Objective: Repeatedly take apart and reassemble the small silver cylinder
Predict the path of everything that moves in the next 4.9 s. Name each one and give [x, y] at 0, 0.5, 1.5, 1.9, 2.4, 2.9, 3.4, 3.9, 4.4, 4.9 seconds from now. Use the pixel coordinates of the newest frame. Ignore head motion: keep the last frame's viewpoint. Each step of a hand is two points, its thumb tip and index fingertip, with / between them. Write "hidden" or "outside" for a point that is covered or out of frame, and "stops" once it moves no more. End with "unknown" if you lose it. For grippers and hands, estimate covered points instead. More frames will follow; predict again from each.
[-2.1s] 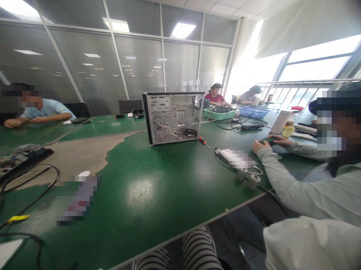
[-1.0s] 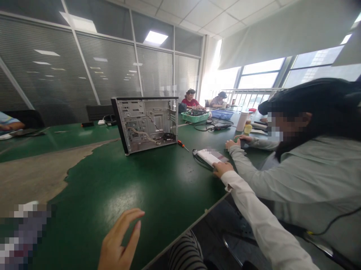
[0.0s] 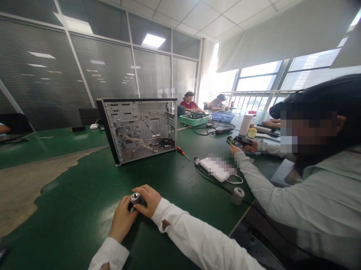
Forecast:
small silver cylinder: [135, 200] [136, 201] [144, 204] [144, 197] [139, 204] [140, 203] [138, 203] [140, 203] [138, 206] [136, 201]
left hand: [136, 207]/[138, 198] [139, 207]/[138, 197] [142, 210]/[143, 199] [144, 209]/[140, 196] [137, 212]/[140, 198] [141, 213]/[137, 196] [141, 210]/[138, 200] [139, 207]/[139, 196] [133, 203]/[130, 194] [137, 207]/[132, 196]
right hand: [135, 209]/[133, 191] [136, 206]/[134, 196] [141, 196]/[135, 204] [143, 198]/[143, 187] [139, 213]/[135, 195] [140, 211]/[138, 192] [145, 207]/[136, 195] [145, 206]/[138, 192] [142, 200]/[141, 194] [140, 203]/[139, 193]

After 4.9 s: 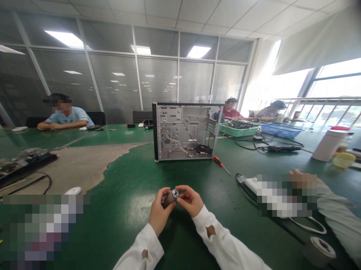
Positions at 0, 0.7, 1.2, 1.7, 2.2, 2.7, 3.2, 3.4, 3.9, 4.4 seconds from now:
small silver cylinder: [172, 197] [174, 201] [170, 196] [170, 197] [170, 197] [175, 200] [197, 201] [226, 201] [276, 212] [276, 219]
left hand: [174, 203]/[170, 190] [177, 205]/[177, 195] [172, 201]/[170, 191] [170, 204]/[170, 191] [165, 205]/[169, 191] [167, 204]/[173, 194] [167, 201]/[170, 194] stops
right hand: [177, 199]/[177, 189] [178, 201]/[175, 198] [188, 192]/[186, 190] [195, 199]/[188, 189] [196, 199]/[188, 190] [178, 211]/[173, 191] [197, 205]/[192, 194] [225, 204]/[222, 194] [272, 209]/[270, 196] [186, 210]/[178, 191]

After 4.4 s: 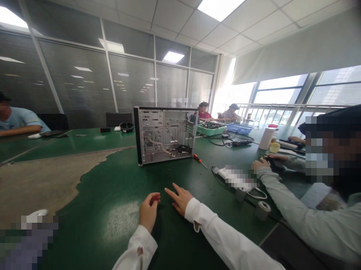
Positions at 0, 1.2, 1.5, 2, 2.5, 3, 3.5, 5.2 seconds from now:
small silver cylinder: [262, 211] hidden hidden hidden [251, 210] [160, 200] [154, 194] [157, 199]
left hand: [157, 201]/[160, 194] [156, 202]/[159, 196] [157, 202]/[159, 196] [156, 202]/[159, 196] [156, 203]/[159, 197] [152, 201]/[153, 194] [156, 202]/[154, 192] [148, 253]/[173, 235]
right hand: [175, 206]/[167, 190] [244, 185]/[239, 185] [244, 186]/[241, 187] [244, 189]/[242, 188] [245, 207]/[243, 200] [160, 207]/[158, 190] [163, 205]/[155, 188] [161, 208]/[155, 192]

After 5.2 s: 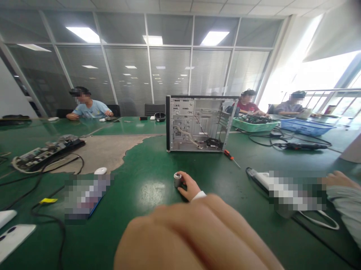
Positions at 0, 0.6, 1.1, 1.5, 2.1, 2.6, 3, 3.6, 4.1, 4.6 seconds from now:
small silver cylinder: [178, 180] [176, 180] [179, 179] [177, 176] [173, 178] [181, 179] [189, 185] [185, 178] [183, 179] [180, 178]
left hand: [159, 211]/[183, 207] [178, 188]/[177, 179] [180, 186]/[176, 176] [176, 178]/[173, 175] [174, 176]/[172, 174] [183, 182]/[181, 175] [186, 188]/[189, 179] [186, 187]/[183, 178] [181, 185]/[182, 179] [180, 185]/[182, 175]
right hand: [181, 189]/[177, 174] [183, 187]/[177, 174] [189, 186]/[182, 173] [185, 186]/[184, 178] [184, 181]/[180, 184] [186, 175]/[179, 185] [187, 176]/[184, 179] [187, 177]/[189, 171] [183, 184]/[183, 176] [184, 184]/[181, 173]

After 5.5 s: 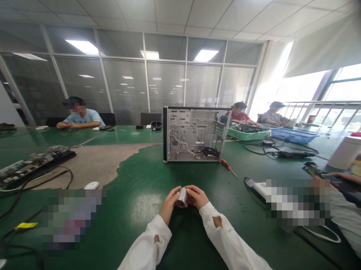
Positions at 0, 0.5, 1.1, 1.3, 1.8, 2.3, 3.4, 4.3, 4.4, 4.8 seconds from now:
left hand: [179, 193]/[182, 188] [178, 192]/[184, 190] [178, 191]/[185, 192] [178, 192]/[182, 188] [184, 203]/[183, 193] [181, 203]/[182, 193] [179, 200]/[177, 191] [171, 203]/[175, 190] stops
right hand: [186, 189]/[185, 190] [184, 191]/[183, 196] [185, 191]/[183, 196] [185, 193]/[184, 191] [185, 192]/[185, 189] [185, 196]/[182, 195] [198, 190]/[195, 184] [193, 192]/[192, 185] [189, 196]/[187, 186] [177, 204]/[180, 186]

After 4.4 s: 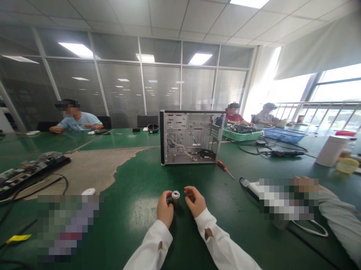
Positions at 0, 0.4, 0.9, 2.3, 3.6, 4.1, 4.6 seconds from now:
small silver cylinder: [280, 221] [280, 221] [280, 221] [280, 221] [280, 221] [285, 220] [254, 198]
small silver cylinder: [175, 198] [176, 198] [181, 208] [300, 237] stops
right hand: [187, 198]/[186, 189] [176, 207]/[179, 189] [180, 216]/[180, 199] [188, 208]/[180, 198] [307, 227]/[305, 228] [282, 218]/[280, 205] [249, 202]/[248, 193]

